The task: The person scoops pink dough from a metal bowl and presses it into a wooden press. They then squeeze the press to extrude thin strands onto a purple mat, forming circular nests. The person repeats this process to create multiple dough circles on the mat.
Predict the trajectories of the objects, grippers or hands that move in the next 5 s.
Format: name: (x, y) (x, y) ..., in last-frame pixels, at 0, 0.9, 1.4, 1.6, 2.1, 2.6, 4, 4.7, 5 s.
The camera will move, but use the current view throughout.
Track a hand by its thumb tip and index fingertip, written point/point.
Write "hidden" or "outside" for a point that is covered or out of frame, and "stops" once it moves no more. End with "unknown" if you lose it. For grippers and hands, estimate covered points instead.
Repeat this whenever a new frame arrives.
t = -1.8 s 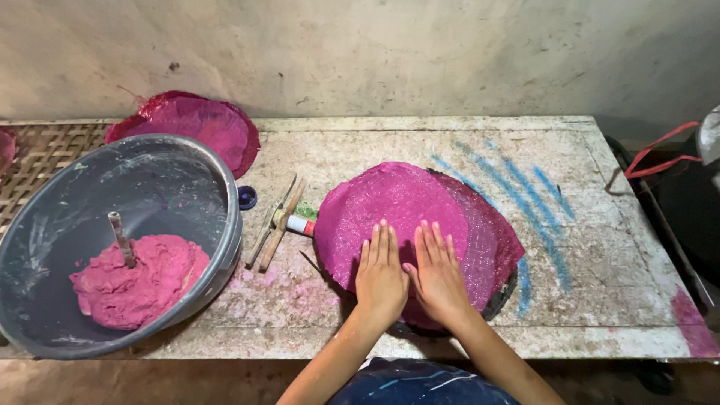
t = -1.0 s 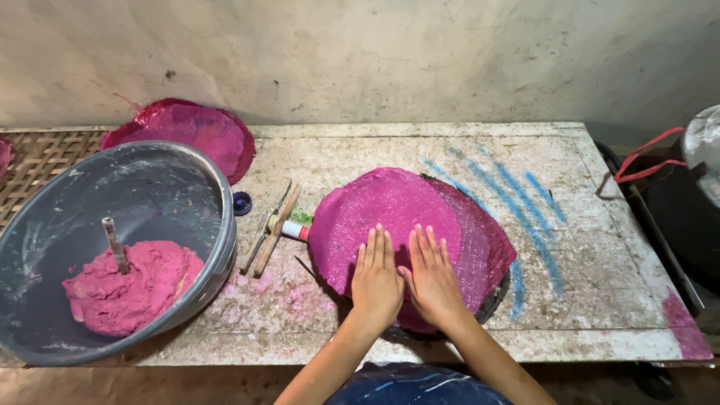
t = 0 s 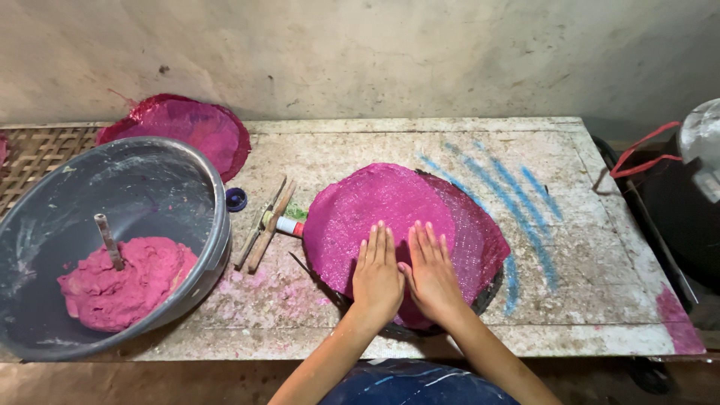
wooden dough press: (269, 223) (269, 223) (269, 223) (269, 223) (280, 227) (323, 204) (331, 240) (314, 225) (325, 231)
round purple mat: (380, 225) (377, 228) (398, 248) (373, 230) stops
large gray bowl: (109, 247) (109, 247) (109, 247) (109, 247) (109, 247) (124, 241) (155, 242) stops
left hand: (400, 267)/(386, 231) (399, 272)/(401, 250) (423, 306)/(397, 258) (322, 277)/(290, 251) (239, 319)/(241, 300) (180, 309)/(182, 299) (296, 213)/(309, 222) (279, 202)/(294, 211) (291, 208)/(302, 217)
right hand: (400, 263)/(413, 228) (450, 258)/(473, 224) (492, 252)/(511, 228) (418, 243)/(425, 218) (279, 246)/(280, 245) (403, 235)/(374, 244) (386, 251)/(405, 281) (379, 240)/(396, 260) (387, 240)/(408, 263)

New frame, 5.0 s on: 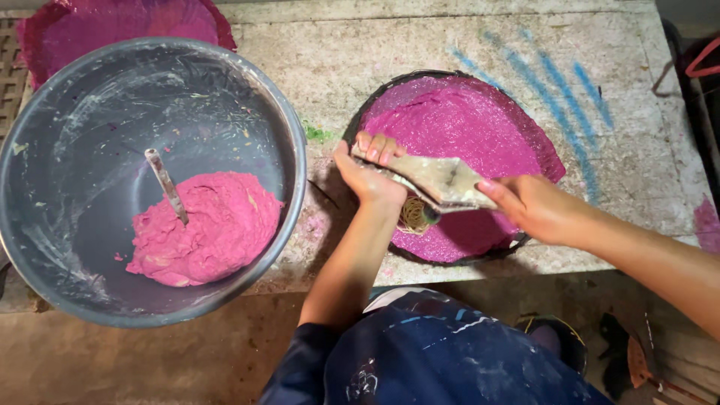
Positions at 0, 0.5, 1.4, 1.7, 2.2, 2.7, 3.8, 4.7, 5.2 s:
wooden dough press: (436, 183) (443, 180) (483, 150) (493, 157) (620, 149) (515, 294) (18, 212) (2, 224) outside
metal dough knife: (167, 186) (167, 186) (167, 186) (167, 186) (167, 186) (167, 186) (242, 184) (223, 144) (254, 154)
left hand: (340, 137)/(362, 151) (348, 135)/(369, 148) (389, 191)/(383, 165) (421, 206)/(432, 200) (442, 196)/(444, 191) (469, 278)/(461, 221) (96, 248)/(96, 220) (85, 266)/(102, 235) (86, 201)/(94, 187)
right hand: (482, 183)/(493, 205) (487, 181)/(501, 203) (515, 167)/(515, 196) (527, 166)/(517, 192) (635, 172)/(594, 200) (532, 282)/(523, 254) (172, 210)/(148, 194) (198, 179)/(132, 132) (215, 191)/(197, 156)

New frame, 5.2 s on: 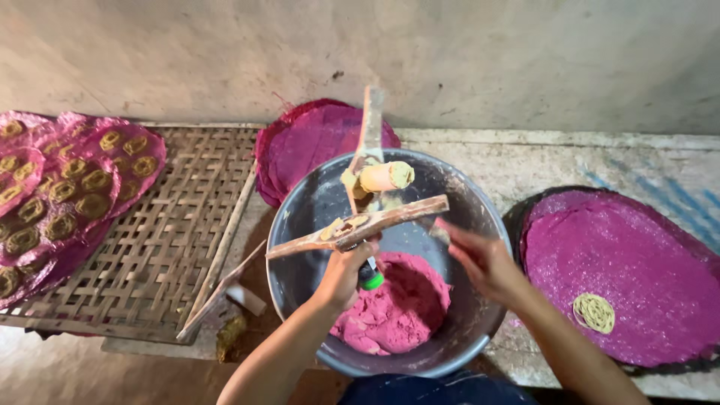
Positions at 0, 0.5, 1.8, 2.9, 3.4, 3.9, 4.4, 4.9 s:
wooden dough press: (360, 214) (380, 228) (354, 223) (326, 239) (323, 226) (371, 257) (359, 260) (367, 243)
metal dough knife: (433, 228) (434, 211) (394, 236) hidden (441, 349) (455, 251) (418, 254) (413, 241)
left hand: (371, 246)/(373, 237) (396, 259)/(358, 196) (356, 234)/(334, 195) (331, 237)/(314, 212) (335, 232)/(319, 210) (389, 281)/(379, 233) (383, 278)/(370, 240) (386, 256)/(379, 220)
right hand: (453, 249)/(444, 221) (468, 250)/(451, 217) (418, 275)/(412, 244) (396, 297)/(399, 294) (449, 349)/(419, 333) (426, 273)/(418, 266) (439, 259)/(429, 253) (423, 253)/(420, 242)

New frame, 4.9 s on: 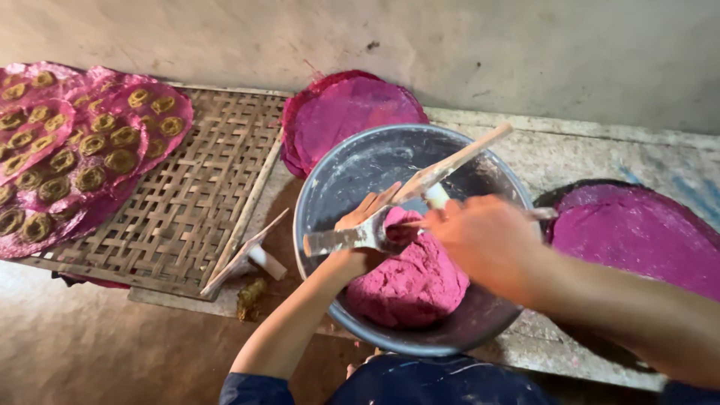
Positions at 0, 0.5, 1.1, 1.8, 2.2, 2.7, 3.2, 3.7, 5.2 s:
wooden dough press: (388, 222) (382, 216) (388, 227) (362, 196) (322, 168) (622, 290) (711, 280) outside (636, 262)
metal dough knife: (433, 224) (444, 225) (481, 244) (408, 215) (387, 283) stops
round purple mat: (638, 239) (638, 239) (638, 239) (638, 239) (638, 239) (638, 239) (638, 239) (678, 254) (711, 237)
round black tray: (632, 253) (632, 253) (632, 253) (632, 253) (632, 253) (632, 253) (632, 253) (659, 253) (670, 258)
left hand: (406, 237)/(402, 200) (400, 237)/(389, 192) (408, 250)/(404, 200) (371, 209)/(362, 178) (344, 191)/(330, 171) (574, 316)/(570, 283) (697, 324)/(698, 292) (551, 233)/(518, 211) (546, 197)/(562, 201)
right hand: (449, 235)/(447, 224) (496, 236)/(472, 223) (435, 249)/(433, 238) (429, 245)/(419, 219) (413, 295)/(399, 276) outside outside outside (687, 294)/(686, 335)

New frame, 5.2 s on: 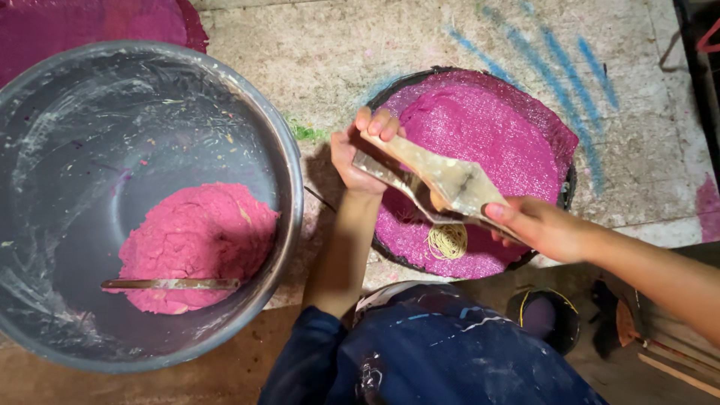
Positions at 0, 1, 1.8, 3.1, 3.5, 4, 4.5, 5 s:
wooden dough press: (444, 183) (442, 166) (469, 153) (439, 125) (450, 119) (459, 104) (544, 125) (568, 172)
left hand: (339, 125)/(356, 128) (343, 102)/(361, 104) (399, 178)/(390, 138) (349, 71)/(374, 79) (358, 63)/(385, 70) (389, 135)/(393, 119) (380, 168)/(383, 150) (406, 155)/(410, 149)
right hand: (492, 205)/(497, 239) (491, 190)/(504, 217) (520, 176)/(494, 207) (482, 139)/(494, 171) (496, 130)/(507, 161) (495, 125)/(498, 159) (594, 151)/(515, 176) (567, 194)/(533, 227)

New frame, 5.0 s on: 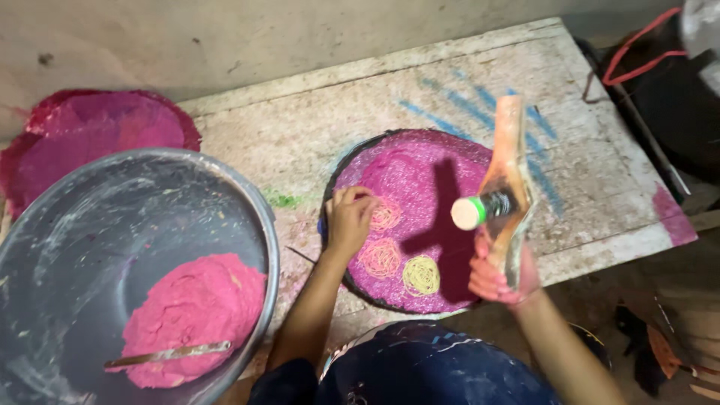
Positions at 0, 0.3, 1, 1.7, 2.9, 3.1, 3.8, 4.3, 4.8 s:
wooden dough press: (504, 200) (497, 209) (486, 218) (399, 185) (370, 183) (375, 167) (387, 145) (445, 151) (496, 145)
left hand: (375, 207)/(378, 201) (335, 200)/(328, 184) (335, 269)/(306, 251) (318, 136)/(332, 146) (295, 150)/(302, 160) (300, 135)/(308, 147) (343, 204)/(342, 183) (360, 188)/(351, 181) (347, 190)/(345, 185)
right hand: (512, 219)/(484, 253) (499, 247)/(492, 285) (486, 265)/(482, 306) (438, 185)/(447, 219) (403, 185)/(410, 189) (406, 168)/(415, 172) (418, 158)/(426, 168) (488, 179)/(472, 196) (543, 185)/(509, 193)

